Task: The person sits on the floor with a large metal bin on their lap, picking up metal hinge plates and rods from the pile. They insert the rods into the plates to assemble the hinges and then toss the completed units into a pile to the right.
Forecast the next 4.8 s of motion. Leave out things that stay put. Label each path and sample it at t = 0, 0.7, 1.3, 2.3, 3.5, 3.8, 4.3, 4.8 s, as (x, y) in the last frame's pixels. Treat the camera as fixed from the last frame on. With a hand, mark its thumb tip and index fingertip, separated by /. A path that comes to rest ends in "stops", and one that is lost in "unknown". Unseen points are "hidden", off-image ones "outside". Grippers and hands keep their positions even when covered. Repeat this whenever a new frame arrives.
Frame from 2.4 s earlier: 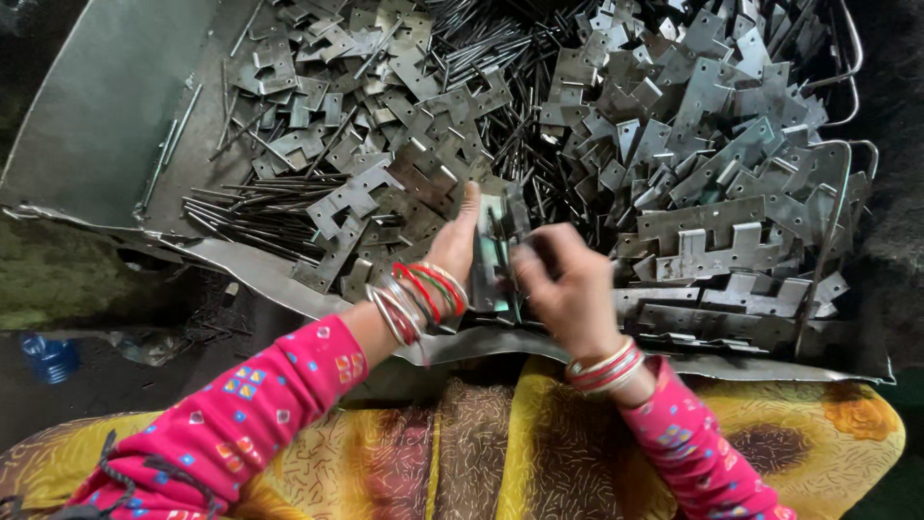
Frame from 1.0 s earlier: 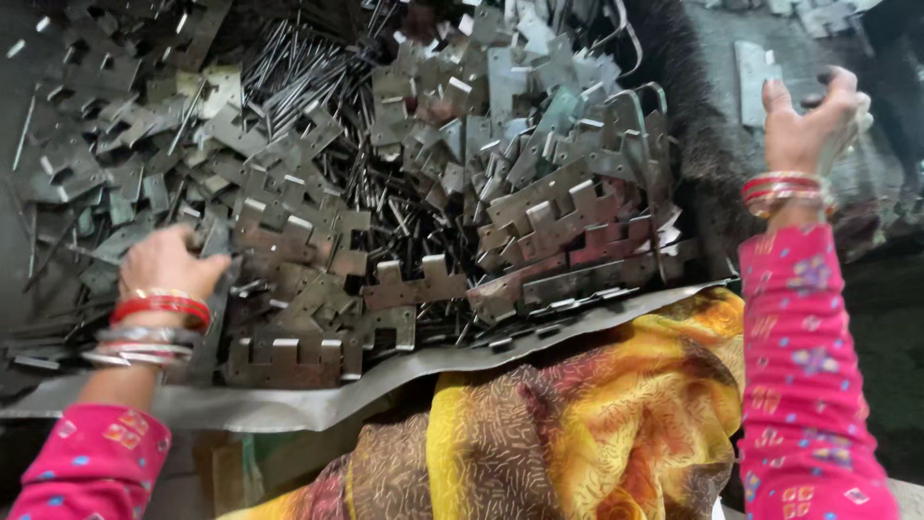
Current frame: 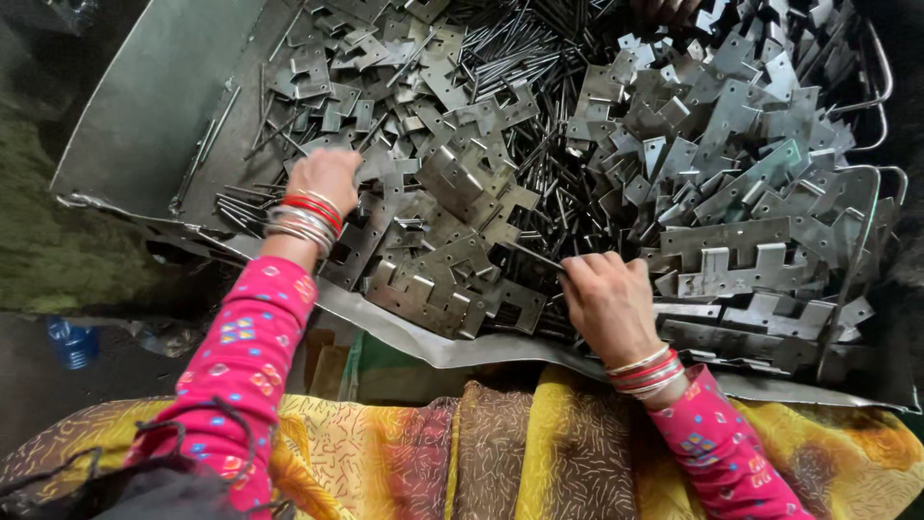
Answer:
notched steel hinge plate: (372, 168) (418, 148) (515, 206) hidden hidden hidden hidden hidden
tabbed steel hinge plate: (540, 257) (576, 215) (527, 221) (728, 186) hidden hidden hidden hidden
notched steel hinge plate: hidden hidden (359, 234) (383, 199) (378, 58) (303, 39) (337, 153) (338, 152)
tabbed steel hinge plate: hidden hidden hidden hidden (717, 228) (717, 228) (717, 228) (680, 231)
left hand: (351, 175)/(351, 163) (447, 133)/(458, 134) (526, 177)/(537, 195) (373, 168)/(365, 161) (317, 13)/(354, 14) (334, 55)/(311, 45) (312, 154)/(314, 154) (314, 156)/(315, 155)
right hand: (561, 275)/(568, 271) (591, 234)/(580, 222) (536, 247)/(533, 221) (690, 225)/(688, 215) (552, 293)/(563, 271) (524, 292)/(545, 279) (554, 282)/(576, 273) (664, 246)/(689, 212)

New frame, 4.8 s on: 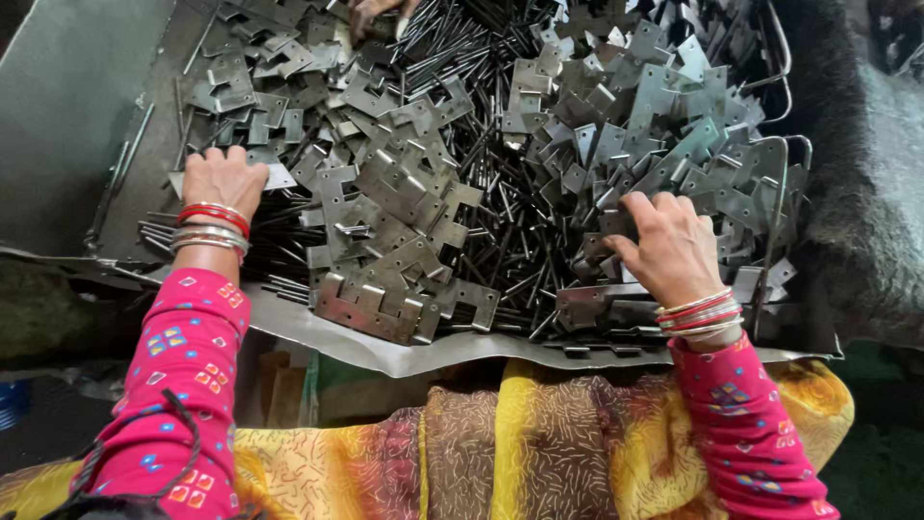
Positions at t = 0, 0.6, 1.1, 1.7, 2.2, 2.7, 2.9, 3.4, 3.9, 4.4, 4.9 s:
notched steel hinge plate: (274, 175) (314, 105) (473, 221) hidden hidden hidden hidden hidden hidden hidden hidden
tabbed steel hinge plate: (621, 224) (610, 199) (500, 215) (518, 235) (532, 234) (913, 200) outside (921, 209) stops
notched steel hinge plate: hidden hidden hidden hidden hidden hidden (445, 160) (428, 218) (319, 101) (518, 283) (508, 255)
tabbed steel hinge plate: hidden hidden hidden hidden hidden hidden hidden hidden (643, 199) (564, 246) (595, 247)
left hand: (251, 180)/(253, 179) (329, 76)/(341, 94) (466, 175)/(497, 196) (492, 154)/(497, 176) (450, 158)/(434, 150) (475, 154)/(448, 134) (426, 117)/(414, 72) (429, 218)/(424, 203) (279, 13)/(326, 47) (516, 299)/(500, 283) (494, 260)/(487, 254)
right hand: (609, 238)/(628, 204) (665, 212)/(652, 210) (500, 264)/(512, 231) (546, 253)/(535, 234) (552, 249)/(542, 232) outside outside (651, 253)/(675, 240) (631, 235)/(668, 227) (578, 255)/(593, 225) (589, 271)/(599, 249)

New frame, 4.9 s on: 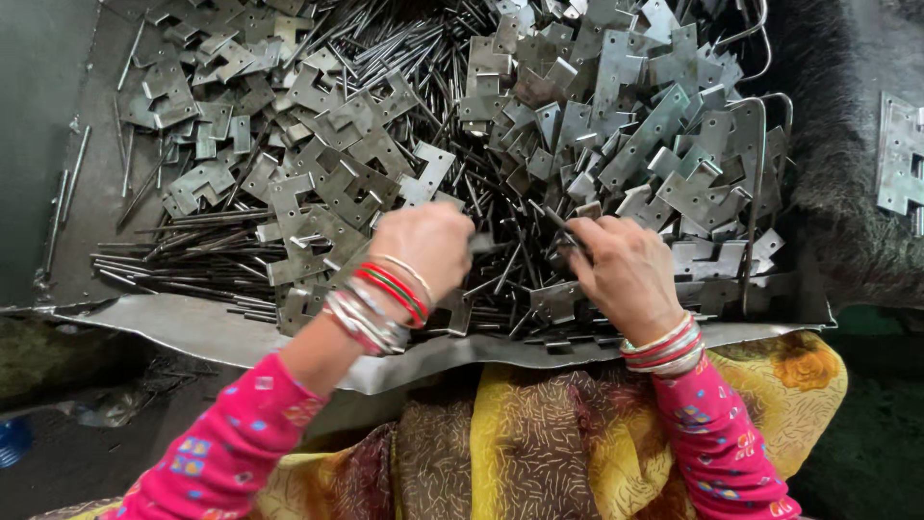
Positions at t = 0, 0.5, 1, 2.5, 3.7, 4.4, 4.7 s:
notched steel hinge plate: (476, 243) (399, 204) (406, 191) hidden hidden hidden hidden
tabbed steel hinge plate: (557, 231) (524, 255) (538, 247) (571, 201) outside hidden hidden
notched steel hinge plate: (427, 173) hidden hidden (430, 169) (442, 179) (425, 231) (475, 281)
tabbed steel hinge plate: hidden hidden hidden hidden hidden (639, 217) (579, 206)
left hand: (460, 251)/(453, 245) (429, 170)/(426, 170) (434, 182)/(441, 168) (439, 177)/(417, 161) (395, 105)/(431, 145) (433, 242)/(456, 220) (465, 300)/(452, 286)
right hand: (560, 251)/(569, 226) (534, 265)/(549, 245) (549, 236)/(555, 232) (591, 216)/(580, 205) (597, 251)/(604, 227) (613, 215)/(631, 206) (574, 231)/(593, 214)

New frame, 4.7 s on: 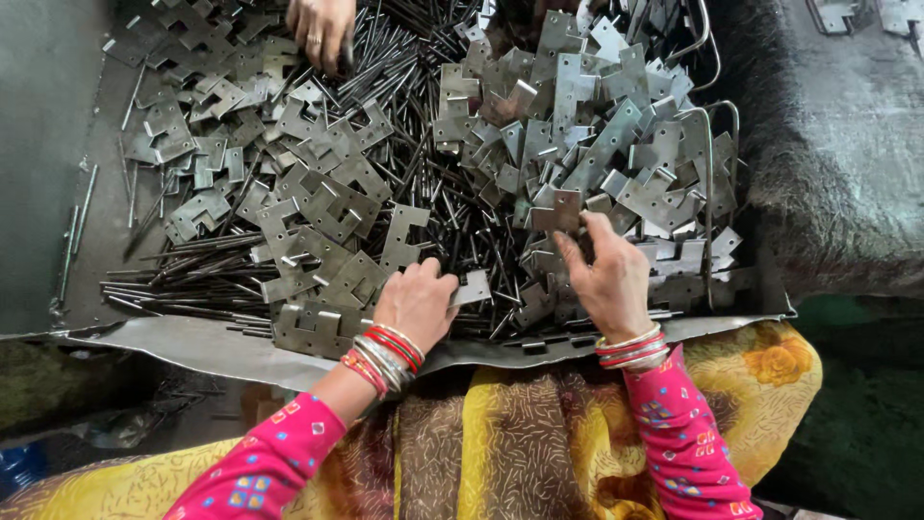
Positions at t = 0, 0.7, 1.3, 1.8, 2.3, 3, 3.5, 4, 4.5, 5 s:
notched steel hinge plate: (469, 289) (381, 262) (421, 264) hidden hidden hidden hidden hidden hidden hidden
tabbed steel hinge plate: (557, 212) (532, 250) (432, 276) (521, 219) (889, 88) (853, 108) (853, 108) hidden hidden hidden
notched steel hinge plate: (401, 238) (401, 238) (401, 238) (401, 238) (423, 231) (382, 199) (438, 253) (476, 316) (419, 219) (417, 268)
tabbed steel hinge plate: hidden hidden hidden hidden hidden (569, 230) (551, 234) (521, 241) (520, 241) (490, 234)
left hand: (460, 307)/(446, 294) (399, 241)/(411, 228) (428, 237)/(458, 240) (434, 310)/(451, 287) (438, 314)/(450, 286) (405, 212)/(391, 205) (459, 283)/(450, 286) (454, 324)/(459, 320) (441, 239)/(448, 241) (424, 235)/(435, 242)
right hand: (559, 237)/(577, 221) (541, 238)/(546, 226) (470, 285)/(463, 267) (538, 235)/(528, 224) (900, 95)/(906, 93) (541, 302)/(542, 285) (573, 231)/(604, 176) (549, 267)/(554, 246) (548, 261)/(554, 249) (520, 261)/(521, 252)

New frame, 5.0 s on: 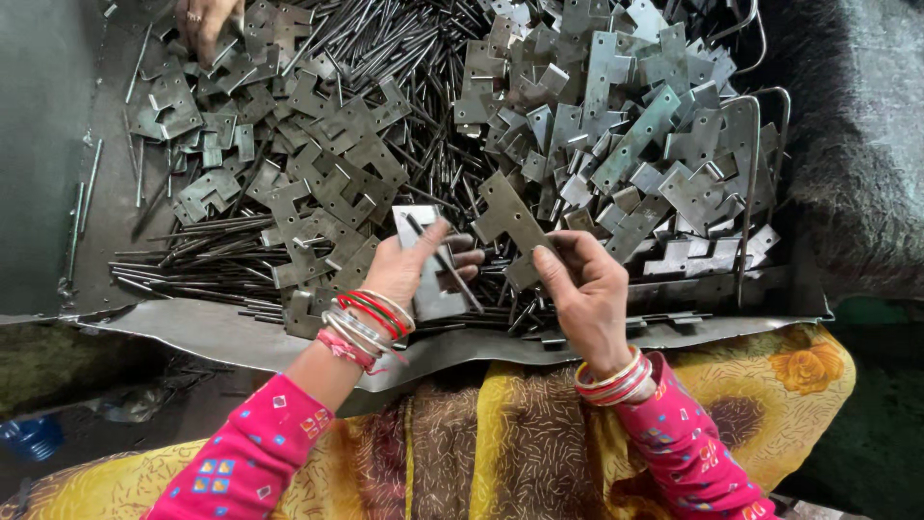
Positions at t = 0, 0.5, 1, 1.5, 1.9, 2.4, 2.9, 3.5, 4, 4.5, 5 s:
tabbed steel hinge plate: (513, 228) (498, 229) (456, 275) (588, 200) outside (913, 82) (913, 82) hidden hidden hidden hidden
notched steel hinge plate: (440, 236) (440, 236) (440, 236) (440, 236) (477, 240) (533, 203) (355, 126) (432, 233) (477, 283) (482, 304) (362, 207)
tabbed steel hinge plate: hidden hidden hidden hidden hidden hidden (611, 211) (582, 221) (513, 211) (491, 232) (485, 212)
left hand: (436, 223)/(447, 231) (441, 226)/(464, 231) (432, 219)/(469, 224) (427, 242)/(396, 202) (439, 250)/(424, 210) (460, 252)/(449, 235) (303, 144)/(332, 145) (453, 255)/(475, 250) (458, 301)/(451, 288) (456, 315)/(464, 301) (413, 200)/(433, 185)
right hand: (539, 255)/(540, 245) (505, 270)/(515, 251) (482, 295)/(480, 271) (600, 220)/(600, 208) outside (701, 173)/(710, 161) (605, 257)/(615, 203) (629, 202)/(639, 192) (555, 240)/(558, 207) (524, 253)/(543, 209) (517, 242)/(537, 237)

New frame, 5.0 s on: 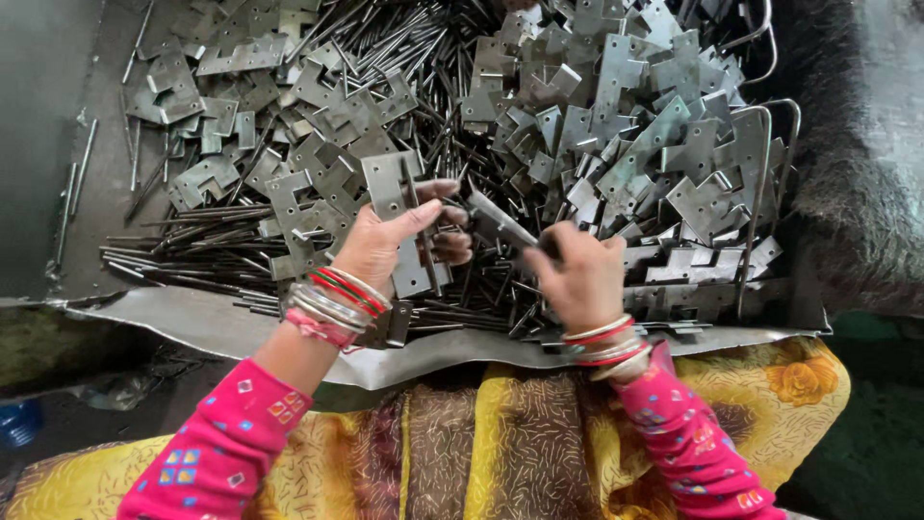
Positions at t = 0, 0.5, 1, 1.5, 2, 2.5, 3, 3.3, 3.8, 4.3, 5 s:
notched steel hinge plate: (404, 221) (422, 245) hidden hidden hidden hidden hidden hidden hidden hidden hidden
tabbed steel hinge plate: (501, 221) (440, 264) (501, 238) (898, 102) (922, 104) (922, 104) (922, 104) (922, 104) hidden hidden hidden
notched steel hinge plate: hidden hidden hidden (383, 258) (402, 264) (298, 190) (425, 219) (442, 234) (403, 229) (463, 281) hidden
tabbed steel hinge plate: hidden hidden hidden hidden hidden (599, 256) (615, 240) (631, 225) (557, 268) (481, 276) (493, 248)
left hand: (428, 205)/(448, 190) (428, 220)/(452, 217) (392, 209)/(373, 207) (382, 268)/(362, 230) (398, 274)/(381, 247) (296, 119)/(315, 134) (443, 241)/(426, 220) (434, 252)/(427, 230) (425, 194)/(438, 195) (469, 237)/(497, 254) (390, 235)/(403, 226)
right hand: (528, 251)/(548, 247) (468, 314)/(476, 285) (530, 266)/(529, 245) (890, 135)/(923, 114) (853, 141)/(888, 126) (592, 269)/(602, 238) (601, 265)/(612, 237) (632, 224)/(649, 212) (559, 241)/(551, 227) (491, 257)/(496, 224) (515, 264)/(505, 251)

